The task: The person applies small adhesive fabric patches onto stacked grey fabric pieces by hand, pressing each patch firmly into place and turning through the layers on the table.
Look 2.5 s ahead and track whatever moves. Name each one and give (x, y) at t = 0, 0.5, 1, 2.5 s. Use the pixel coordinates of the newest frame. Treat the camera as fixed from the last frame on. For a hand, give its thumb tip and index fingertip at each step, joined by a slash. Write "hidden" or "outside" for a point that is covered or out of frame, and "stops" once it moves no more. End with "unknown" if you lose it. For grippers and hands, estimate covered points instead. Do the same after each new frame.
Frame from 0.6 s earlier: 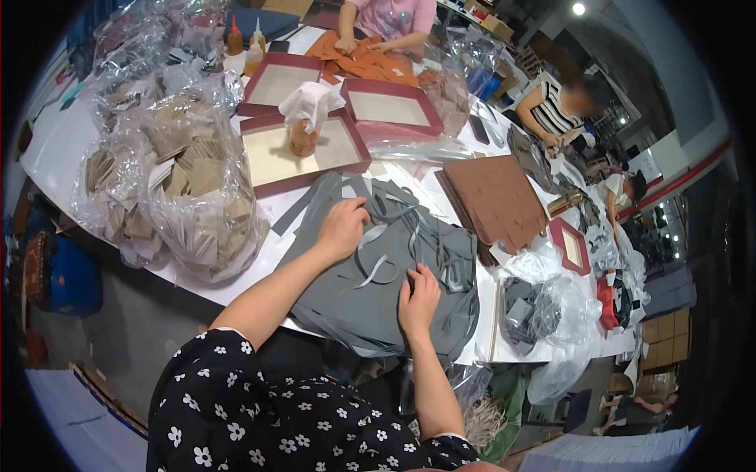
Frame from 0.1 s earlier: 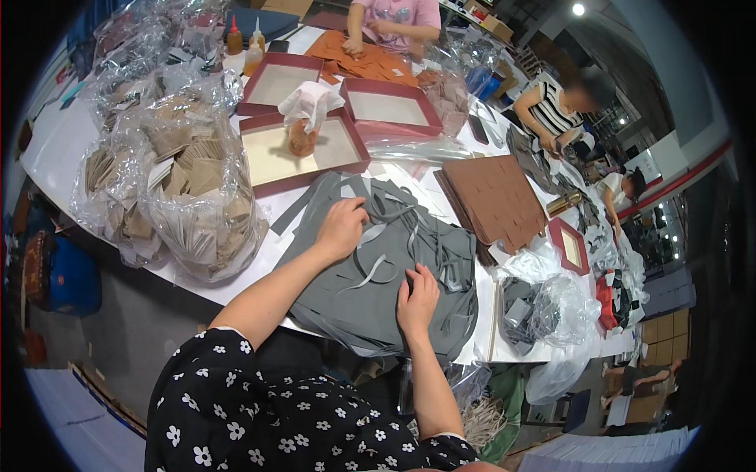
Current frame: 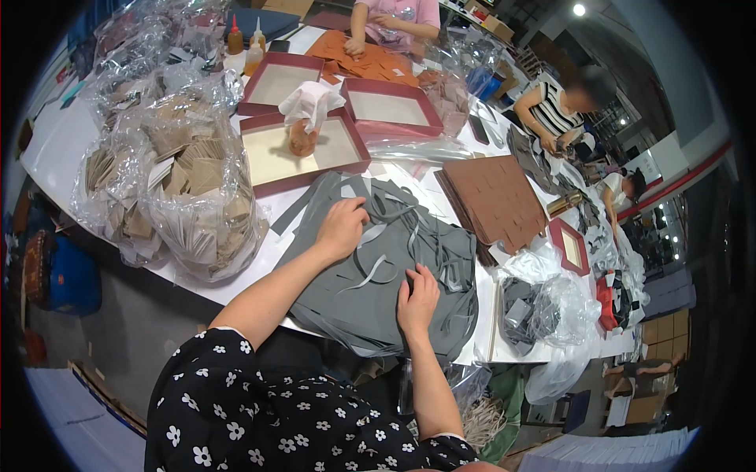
loose grey ribbon strips: (377, 245) (377, 245) (374, 249) (404, 235)
left hand: (357, 220)/(363, 220) (358, 216)/(366, 214) (347, 206)/(357, 199) (300, 273)/(298, 245)
right hand: (406, 284)/(412, 273) (407, 284)/(413, 273) (387, 223)/(388, 214) (343, 286)/(332, 288)

